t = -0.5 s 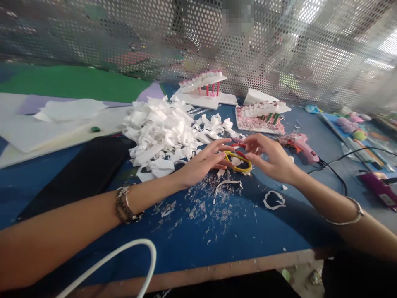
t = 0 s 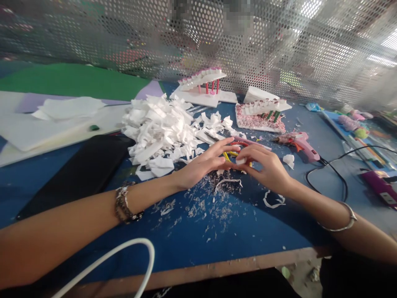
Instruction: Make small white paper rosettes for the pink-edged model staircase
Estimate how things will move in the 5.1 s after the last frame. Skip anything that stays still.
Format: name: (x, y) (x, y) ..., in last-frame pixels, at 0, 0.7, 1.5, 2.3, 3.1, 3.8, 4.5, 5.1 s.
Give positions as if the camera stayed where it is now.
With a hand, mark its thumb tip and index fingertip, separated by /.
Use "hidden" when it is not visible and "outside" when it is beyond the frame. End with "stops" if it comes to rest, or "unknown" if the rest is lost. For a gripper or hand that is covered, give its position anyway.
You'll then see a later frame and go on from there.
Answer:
small white paper rosette: (240, 161) (244, 159) (231, 163) (174, 242) stops
left hand: (227, 157)/(235, 139) (229, 160)/(236, 152) (234, 164)/(237, 160) (241, 171)/(238, 169) (241, 166)/(239, 168) (220, 137)/(219, 147) (234, 179)/(237, 169) (236, 167)/(238, 173)
right hand: (241, 165)/(238, 162) (245, 161)/(241, 151) (239, 173)/(240, 164) (249, 148)/(255, 178) (239, 161)/(243, 183) (241, 163)/(239, 193) (231, 164)/(229, 199) (239, 162)/(238, 187)

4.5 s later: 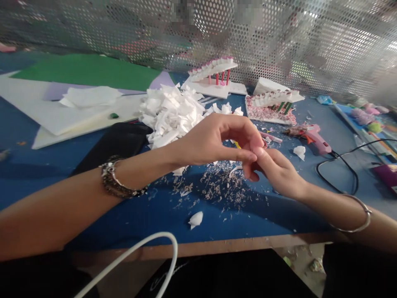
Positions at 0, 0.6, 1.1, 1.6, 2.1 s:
small white paper rosette: (196, 219) (196, 219) (196, 219) (210, 195) (266, 152)
left hand: (256, 160)/(259, 151) (260, 148)/(263, 152) (257, 141)/(254, 145) (259, 145)/(256, 151) (254, 143)/(245, 159)
right hand: (253, 147)/(248, 181) (264, 142)/(257, 169) (204, 223)/(187, 222) (215, 198)/(208, 193) (266, 159)/(260, 151)

